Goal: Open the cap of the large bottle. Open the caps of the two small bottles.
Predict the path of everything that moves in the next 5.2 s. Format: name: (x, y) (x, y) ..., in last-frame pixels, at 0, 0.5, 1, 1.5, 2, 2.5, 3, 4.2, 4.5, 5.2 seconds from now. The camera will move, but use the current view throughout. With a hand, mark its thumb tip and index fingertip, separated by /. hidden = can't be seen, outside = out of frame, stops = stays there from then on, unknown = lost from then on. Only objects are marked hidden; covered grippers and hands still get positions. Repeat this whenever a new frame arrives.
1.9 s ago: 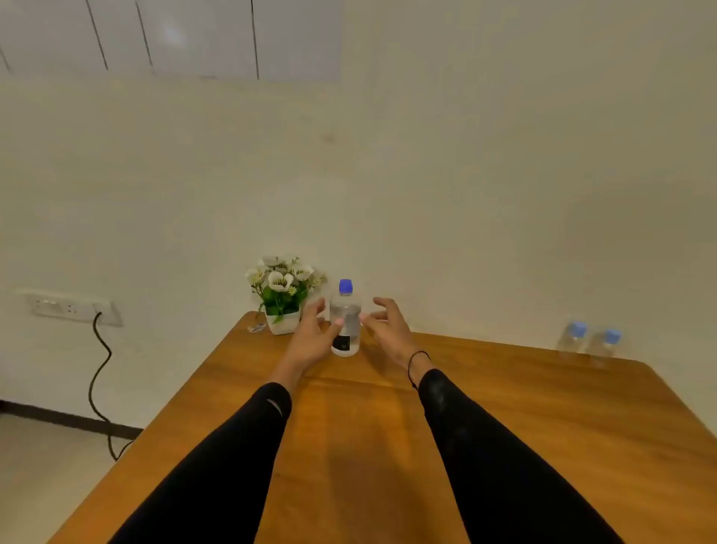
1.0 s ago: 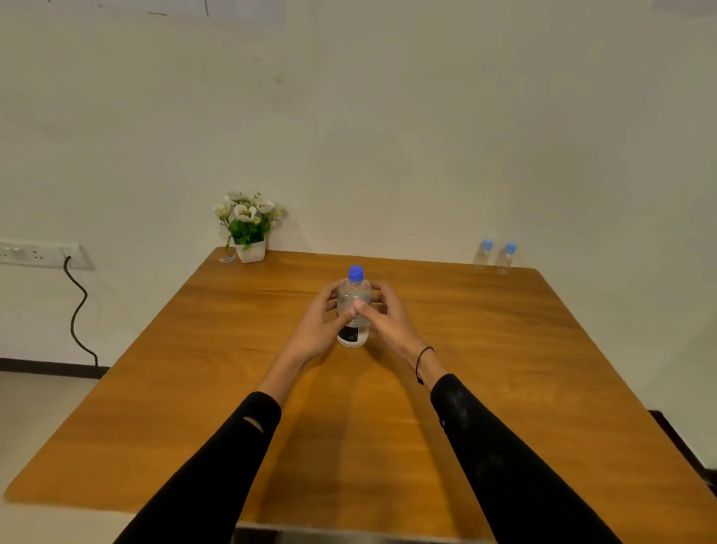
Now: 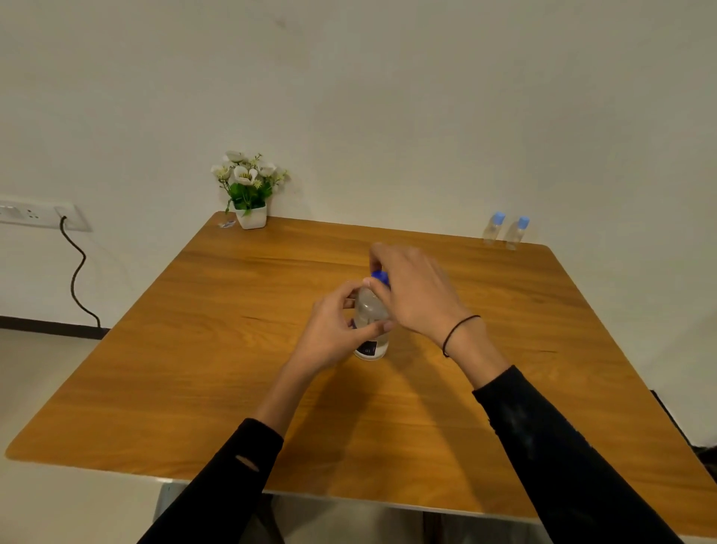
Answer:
dark blue cap: (380, 278) (378, 282) (376, 287) (376, 277) (375, 284) (373, 282) (374, 279) (424, 297) (419, 319) (417, 318)
left hand: (394, 324)/(374, 284) (392, 322)/(374, 288) (390, 323)/(373, 280) (391, 323)/(374, 281) (390, 323)/(372, 278) (391, 324)/(376, 284) (391, 323)/(383, 289) (345, 277)/(347, 267) (349, 289)/(351, 277) (384, 256)/(388, 246)
right hand: (365, 276)/(375, 272) (365, 290)/(376, 270) (375, 284)/(373, 268) (381, 279)/(376, 272) (374, 275)/(377, 266) (370, 287)/(369, 269) (359, 293)/(364, 258) (428, 304)/(416, 299) (409, 332)/(409, 309) (477, 225)/(506, 226)

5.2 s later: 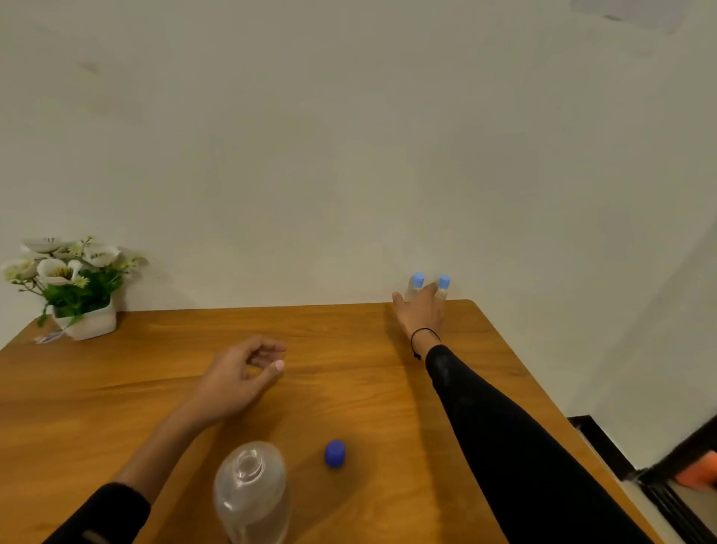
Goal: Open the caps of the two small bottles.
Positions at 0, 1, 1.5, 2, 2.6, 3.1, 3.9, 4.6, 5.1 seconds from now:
small clear bottle: (413, 293) outside hidden hidden hidden outside stops
small clear bottle: (440, 297) (440, 297) (440, 297) (440, 297) (444, 304) (462, 460) outside outside outside
light blue cap: (417, 280) outside hidden hidden hidden outside stops
light blue cap: (444, 283) (444, 283) (444, 283) (444, 283) (444, 290) (459, 430) outside outside outside
left hand: (281, 363)/(286, 346) outside outside/(459, 537) (462, 300)/(455, 290) (444, 305)/(436, 297) (469, 465)/(457, 440) outside outside outside
right hand: (396, 293)/(427, 289) outside outside/(431, 503) (469, 309)/(481, 297) (453, 309)/(446, 304) (469, 467)/(468, 460) outside outside outside

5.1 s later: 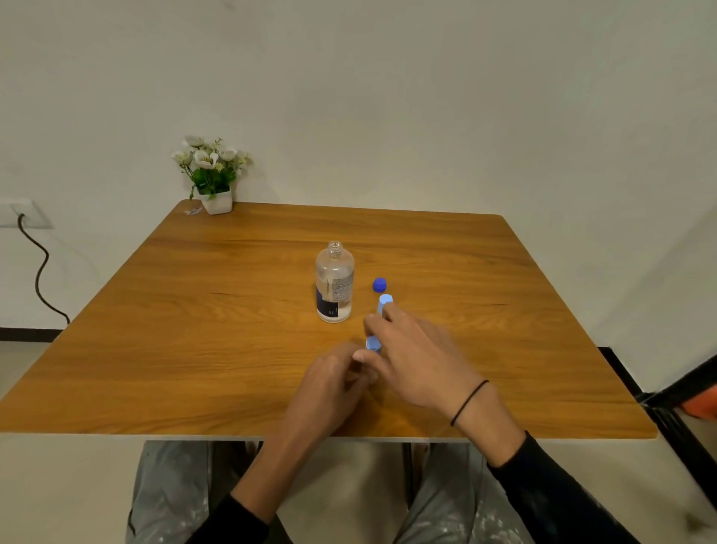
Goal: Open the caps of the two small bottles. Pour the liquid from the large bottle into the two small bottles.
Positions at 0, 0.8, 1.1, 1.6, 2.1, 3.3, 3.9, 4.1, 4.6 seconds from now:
small clear bottle: (382, 312) (382, 312) (382, 312) (381, 325) (388, 325) (391, 332) (378, 328) (336, 307) (289, 290)
small clear bottle: (367, 360) (340, 342) (338, 336) stops
light blue cap: (385, 302) (385, 302) (385, 302) (385, 301) (403, 307) (408, 314) (419, 303) (409, 311) (406, 310)
light blue cap: (373, 343) (424, 329) (430, 337) stops
left hand: (369, 372)/(374, 366) (343, 350)/(344, 335) (343, 346)/(336, 322) (373, 343)/(356, 308) (413, 321)/(399, 309) (414, 330)/(407, 327) (391, 333)/(386, 317) (344, 316)/(339, 296) (295, 292)/(293, 279)
right hand: (357, 351)/(370, 333) (420, 333)/(418, 317) (422, 345)/(421, 323) (371, 302)/(376, 284) (397, 312)/(401, 308) (412, 318)/(401, 317) (422, 311)/(410, 297) (405, 310)/(399, 294) (351, 288)/(366, 251)

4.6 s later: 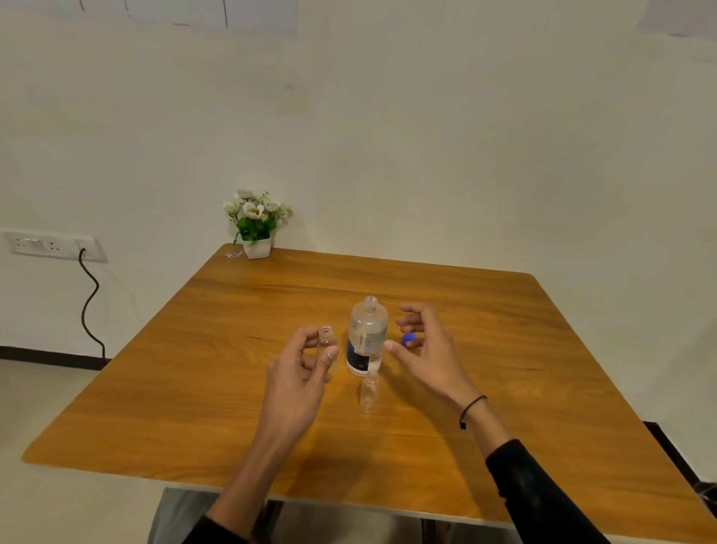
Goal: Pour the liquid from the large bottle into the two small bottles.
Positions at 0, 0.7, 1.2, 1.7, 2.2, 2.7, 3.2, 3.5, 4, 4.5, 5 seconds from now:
large clear bottle with dark label: (366, 338) (367, 326) (372, 314) (376, 310) (379, 308) (380, 306) stops
small clear bottle: (326, 342) (326, 320) (337, 314) (336, 316) stops
left hand: (332, 345)/(331, 332) (333, 323)/(328, 305) (343, 316)/(338, 301) (346, 318)/(341, 301) stops
right hand: (384, 343)/(400, 307) (352, 337)/(362, 298) (355, 333)/(366, 289) (371, 331)/(376, 282) (377, 331)/(375, 284) (380, 327)/(375, 281) (383, 325)/(375, 280) stops

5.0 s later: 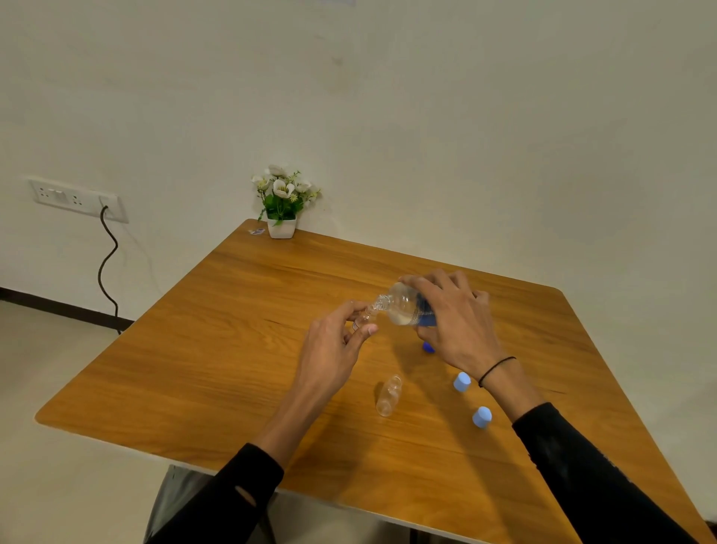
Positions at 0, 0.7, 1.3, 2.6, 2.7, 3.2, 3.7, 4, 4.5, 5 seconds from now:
large clear bottle with dark label: (412, 305) (412, 305) (409, 305) (418, 323) (420, 324) (437, 343) (425, 339) (425, 338) (428, 334) (427, 331)
small clear bottle: (363, 317) (364, 318) (366, 314) (353, 334) stops
small clear bottle: (389, 396) (389, 396) (389, 396) (389, 396) (389, 396) (388, 380) (388, 349) stops
left hand: (376, 321)/(368, 301) (376, 322)/(369, 301) (375, 318)/(371, 300) (349, 344)/(331, 310) (345, 351)/(329, 325) (399, 387)/(394, 368) (399, 356)/(389, 345) (396, 355)/(386, 338) stops
right hand: (416, 326)/(407, 276) (417, 325)/(407, 277) (406, 323)/(409, 276) (391, 332)/(422, 298) (394, 335)/(426, 300) (411, 353)/(443, 314) (413, 362)/(427, 310) (419, 361)/(427, 309) (429, 357)/(428, 306) (432, 354)/(429, 304)

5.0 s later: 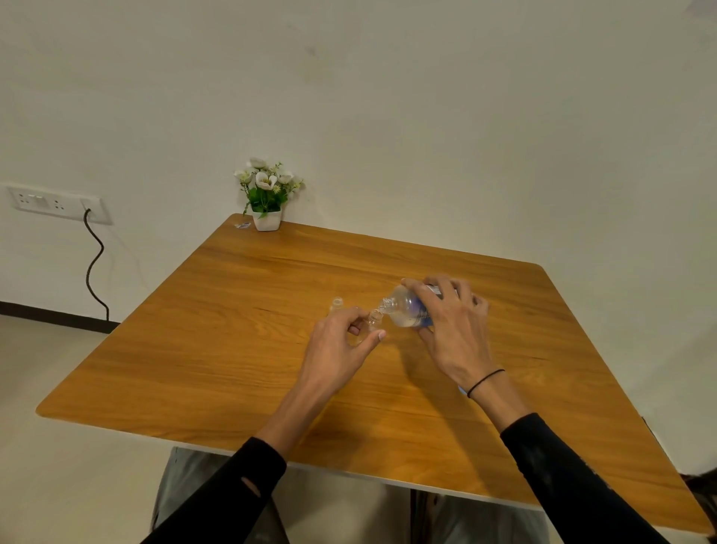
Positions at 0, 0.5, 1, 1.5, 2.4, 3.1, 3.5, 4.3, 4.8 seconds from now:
small clear bottle: (372, 323) (371, 322) (368, 322) (367, 322) (367, 321) (367, 320) (367, 319) (365, 317) (356, 331)
left hand: (383, 329)/(373, 316) (383, 329)/(373, 315) (382, 326)/(372, 312) (380, 325)/(370, 313) (382, 325)/(372, 310) (381, 324)/(373, 309) (382, 323)/(376, 309) (380, 321)/(373, 306) (368, 334)/(359, 322)
right hand: (417, 329)/(411, 281) (419, 326)/(411, 280) (418, 323)/(410, 278) (419, 324)/(409, 277) (420, 321)/(409, 274) (420, 319)/(408, 273) (422, 315)/(408, 271) (412, 322)/(409, 272) (378, 310)/(415, 276)

